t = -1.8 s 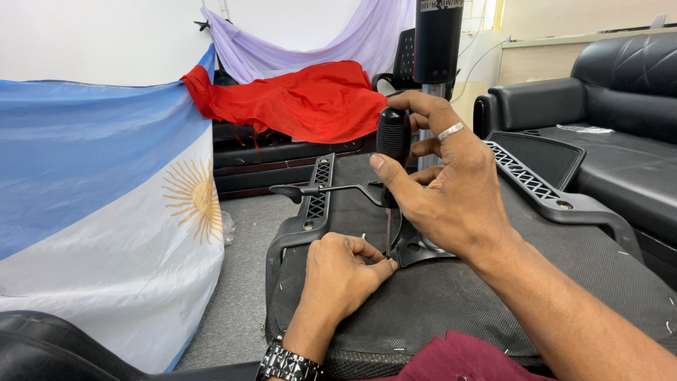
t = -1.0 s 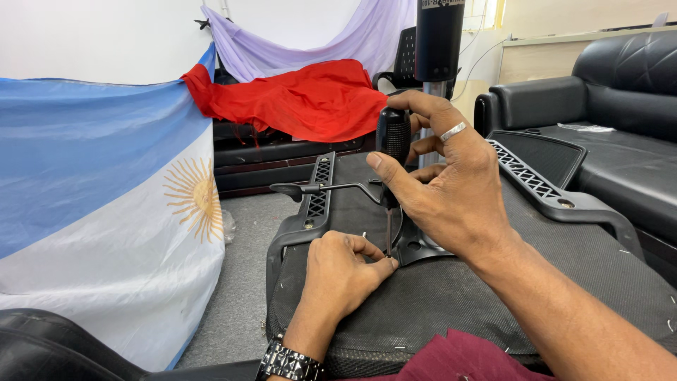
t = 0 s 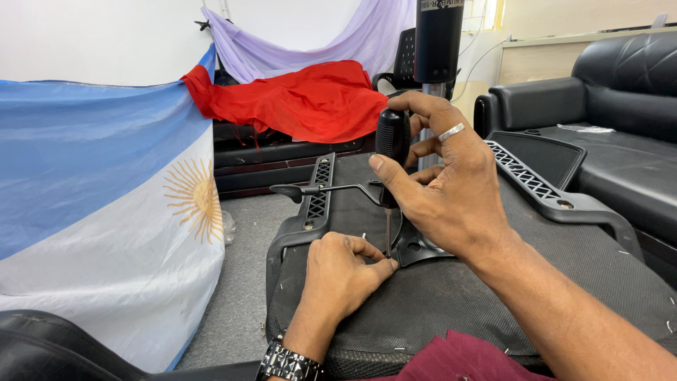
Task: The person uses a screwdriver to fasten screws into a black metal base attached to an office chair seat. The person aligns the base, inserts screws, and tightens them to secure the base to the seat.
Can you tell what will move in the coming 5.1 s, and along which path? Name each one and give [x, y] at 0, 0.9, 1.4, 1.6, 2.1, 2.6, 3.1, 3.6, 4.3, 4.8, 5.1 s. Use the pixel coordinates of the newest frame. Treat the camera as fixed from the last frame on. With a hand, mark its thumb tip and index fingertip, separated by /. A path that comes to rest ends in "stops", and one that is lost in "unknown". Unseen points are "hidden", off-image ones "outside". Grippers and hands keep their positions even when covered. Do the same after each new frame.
right hand: [380, 164]/[390, 106] [377, 161]/[394, 104] [391, 153]/[398, 99] [382, 156]/[397, 100] [391, 154]/[404, 100] [389, 153]/[399, 101] [384, 160]/[398, 107] [391, 160]/[399, 104] [388, 155]/[396, 102] [376, 156]/[387, 105] [383, 153]/[388, 99]

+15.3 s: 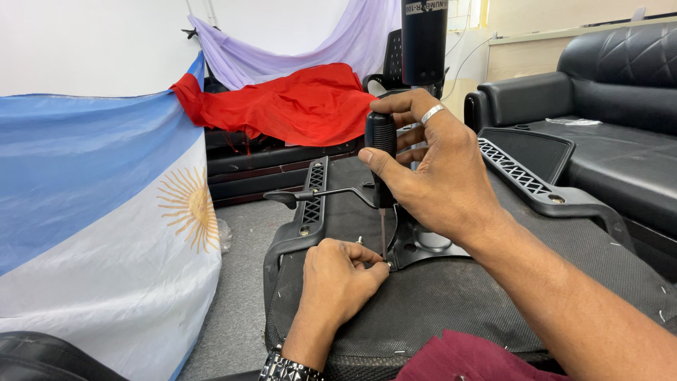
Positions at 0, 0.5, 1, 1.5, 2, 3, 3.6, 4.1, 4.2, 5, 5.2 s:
right hand: [365, 156]/[374, 113] [369, 155]/[376, 115] [366, 153]/[372, 113] [365, 151]/[377, 112] [358, 154]/[378, 116] [358, 158]/[380, 118] [361, 152]/[378, 118] [361, 152]/[389, 115] [359, 154]/[384, 114] [365, 161]/[363, 113] [364, 162]/[364, 113]

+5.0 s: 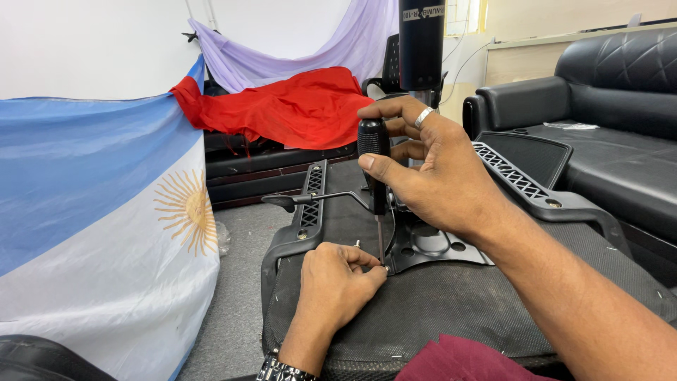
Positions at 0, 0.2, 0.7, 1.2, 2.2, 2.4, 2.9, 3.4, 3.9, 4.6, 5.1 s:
black-handled screwdriver: [377, 190] [378, 190] [378, 191] [380, 190] [384, 188] [368, 193] [372, 192] [375, 190] [374, 191] [385, 176] [487, 197]
right hand: [363, 165]/[362, 116] [362, 165]/[362, 116] [360, 165]/[365, 119] [359, 164]/[368, 117] [363, 155]/[381, 111] [352, 167]/[356, 117] [358, 167]/[360, 114] [357, 162]/[366, 108] [355, 166]/[363, 107] [376, 144]/[390, 89] [432, 125]/[440, 106]

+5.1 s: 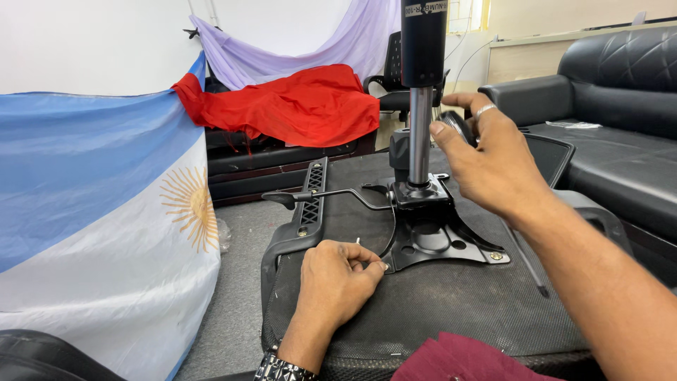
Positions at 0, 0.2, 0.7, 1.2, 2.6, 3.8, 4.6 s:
black-handled screwdriver: [490, 196] [465, 181] [446, 213] [438, 216] [514, 223] [436, 203] [425, 204]
small metal screw: [358, 241] [358, 241] hidden hidden [355, 248] [344, 158] hidden
left hand: [378, 267]/[377, 264] [358, 252]/[360, 251] [356, 252]/[356, 237] [351, 250]/[351, 246] [360, 250]/[355, 243] [348, 159]/[345, 157] [344, 179]/[345, 177]
right hand: [435, 124]/[442, 105] [433, 195]/[447, 168] [420, 230]/[435, 190] [417, 231]/[445, 186] [440, 183]/[461, 164] [425, 220]/[430, 188] [415, 217]/[418, 187]

